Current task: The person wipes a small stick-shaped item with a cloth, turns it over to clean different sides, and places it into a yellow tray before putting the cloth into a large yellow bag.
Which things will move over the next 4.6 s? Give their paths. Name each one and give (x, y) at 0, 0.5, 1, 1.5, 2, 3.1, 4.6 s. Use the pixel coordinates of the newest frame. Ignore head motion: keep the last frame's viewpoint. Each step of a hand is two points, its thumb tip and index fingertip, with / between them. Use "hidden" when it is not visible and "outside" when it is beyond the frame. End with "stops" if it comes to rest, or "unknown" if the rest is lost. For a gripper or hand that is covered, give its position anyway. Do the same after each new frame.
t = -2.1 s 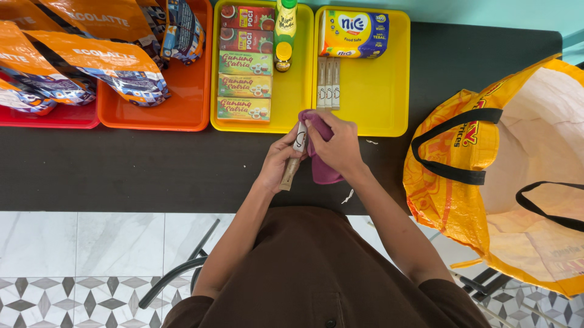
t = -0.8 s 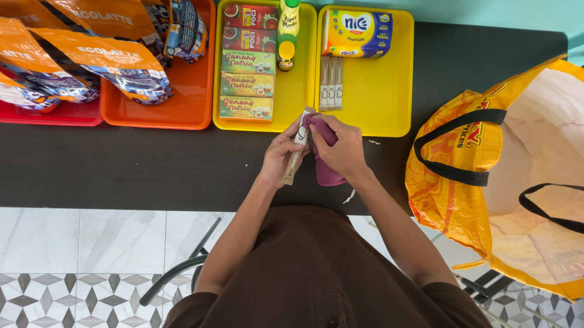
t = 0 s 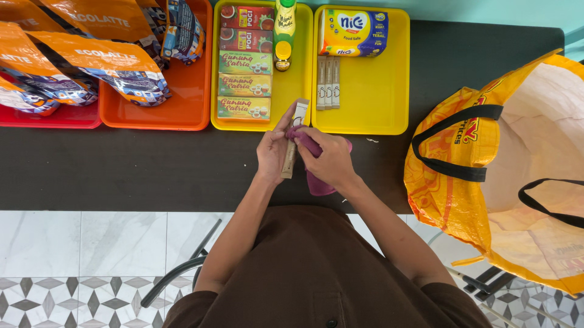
brown and white stick sachet: (294, 139) (294, 136) (290, 132) (288, 129) (286, 134) (301, 129) (315, 148)
purple cloth: (316, 161) (318, 167) (315, 173) (312, 178) (307, 182) (323, 174) (322, 150)
left hand: (281, 133)/(298, 103) (275, 128)/(289, 99) (268, 116)/(284, 96) (265, 117)/(281, 102) (269, 125)/(278, 116) (294, 110)/(296, 116) (315, 134)/(319, 133)
right hand: (297, 142)/(297, 130) (295, 150)/(294, 138) (290, 159)/(288, 147) (289, 162)/(287, 151) (288, 167)/(285, 157) (309, 156)/(308, 145) (330, 134)/(335, 112)

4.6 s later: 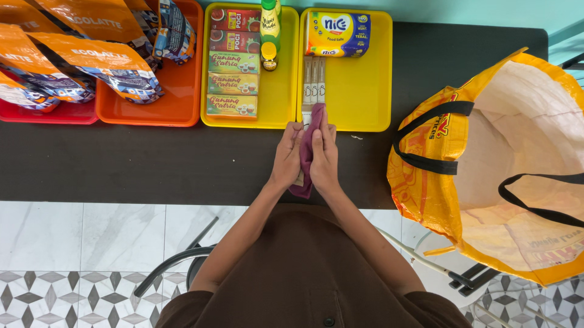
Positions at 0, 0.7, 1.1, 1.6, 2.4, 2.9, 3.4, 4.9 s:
brown and white stick sachet: (302, 147) (301, 138) (301, 139) (301, 140) (297, 148) (298, 152) (299, 153) (294, 137)
purple cloth: (309, 149) (307, 139) (302, 145) (303, 148) (301, 134) (301, 142) (304, 146) (304, 157)
left hand: (302, 132)/(306, 132) (300, 132)/(303, 120) (297, 133)/(299, 122) (299, 131)/(302, 124) (295, 138)/(299, 117) (298, 142)/(307, 135) (301, 144)/(310, 128) (290, 127)/(297, 116)
right hand: (316, 132)/(322, 111) (315, 116)/(322, 93) (307, 117)/(300, 114) (317, 108)/(301, 114) (299, 136)/(301, 109) (299, 119)/(303, 119) (318, 108)/(306, 114) (300, 128)/(311, 125)

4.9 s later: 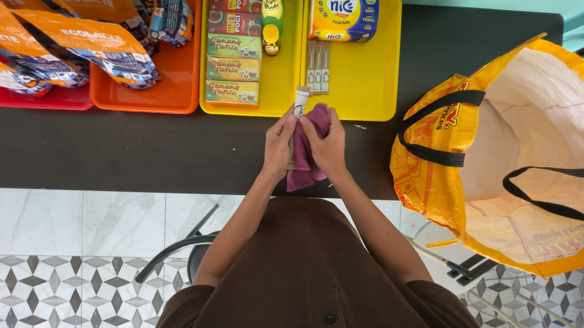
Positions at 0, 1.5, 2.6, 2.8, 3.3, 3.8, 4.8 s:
purple cloth: (307, 149) (300, 156) (301, 155) (296, 162) stops
left hand: (292, 117)/(299, 105) (279, 114)/(292, 106) (258, 115)/(290, 103) (254, 112)/(286, 101) (252, 112)/(284, 102) (256, 113)/(287, 102) (254, 111)/(287, 98)
right hand: (303, 119)/(314, 115) (294, 135)/(304, 129) (296, 127)/(306, 122) (287, 145)/(299, 137) (285, 148)/(299, 140) (284, 146)/(299, 137) (287, 143)/(303, 135)

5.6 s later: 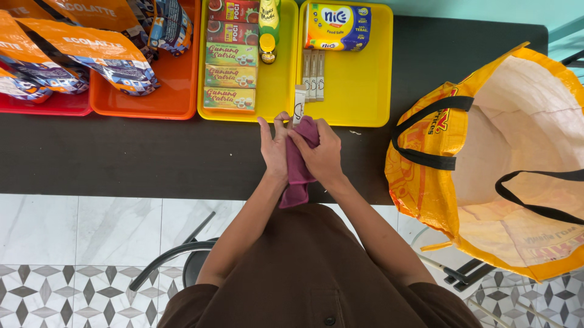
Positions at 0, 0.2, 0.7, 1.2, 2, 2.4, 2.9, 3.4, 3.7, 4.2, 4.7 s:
brown and white stick sachet: (297, 125) (294, 124) (298, 134) (297, 151) (289, 149) (271, 135) (279, 130) hidden hidden hidden (304, 159)
purple cloth: (299, 159) (295, 165) (303, 146) (313, 133) (308, 158) (316, 153) (298, 157) (302, 145) (301, 142) (312, 126) (333, 113)
left hand: (259, 122)/(286, 120) (254, 118)/(287, 105) (270, 121)/(305, 113) (300, 137)/(309, 122) (292, 139)/(291, 129) (276, 129)/(272, 125) (274, 115)/(273, 92) (274, 120)/(298, 101) (271, 122)/(300, 106) (286, 133)/(318, 131) (302, 135)/(310, 125)
right hand: (290, 133)/(304, 126) (285, 145)/(300, 136) (295, 113)/(312, 113) (308, 96)/(326, 100) (314, 137)/(312, 127) (330, 133)/(329, 124) (285, 176)/(300, 151) (300, 140)/(311, 119) (296, 137)/(306, 112) (310, 116)/(319, 98) (333, 102)/(341, 88)

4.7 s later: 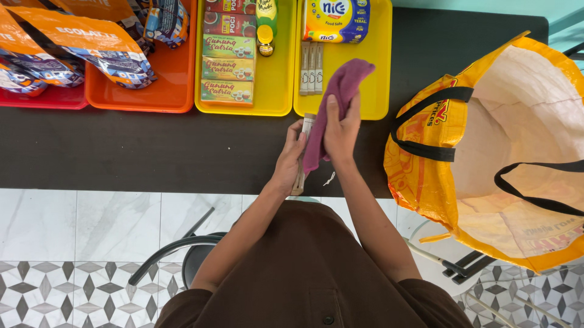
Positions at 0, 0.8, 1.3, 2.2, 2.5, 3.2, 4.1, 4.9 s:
brown and white stick sachet: (303, 155) (298, 142) (295, 140) (292, 133) (297, 135) (297, 136) (300, 140) (297, 142)
purple cloth: (332, 108) (310, 145) (308, 143) (307, 154) (311, 145) (311, 145) (323, 138) (344, 135)
left hand: (301, 131)/(309, 120) (295, 117)/(302, 124) (290, 113)/(299, 119) (290, 108)/(296, 106) (297, 112)/(303, 109) (298, 115)/(303, 111) stops
right hand: (332, 97)/(340, 83) (317, 130)/(324, 106) (314, 130)/(319, 106) (305, 126)/(303, 121) (315, 115)/(313, 112) (309, 116)/(313, 111) (312, 112)/(320, 102) (317, 123)/(308, 104)

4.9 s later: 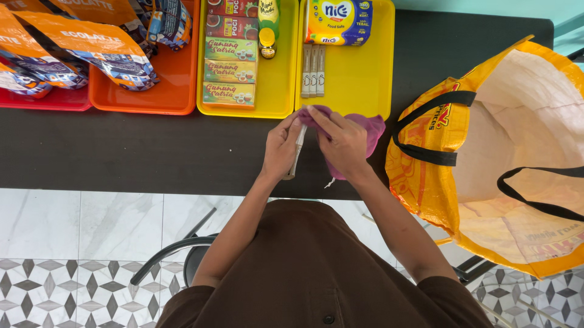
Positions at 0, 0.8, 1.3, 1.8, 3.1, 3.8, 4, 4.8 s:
purple cloth: (345, 138) (340, 135) (340, 139) (340, 141) (338, 142) (337, 149) (339, 147) (334, 160)
left hand: (300, 121)/(308, 112) (298, 117)/(308, 110) (301, 125)/(304, 105) (304, 127)/(306, 108) (303, 128)/(306, 109) (300, 152)/(303, 112) (299, 155)/(306, 112) (285, 142)/(299, 102)
right hand: (318, 126)/(309, 106) (318, 126)/(304, 109) (312, 134)/(310, 110) (314, 129)/(306, 111) (316, 125)/(311, 105) (314, 139)/(305, 121) (317, 134)/(310, 114) (308, 152)/(297, 133)

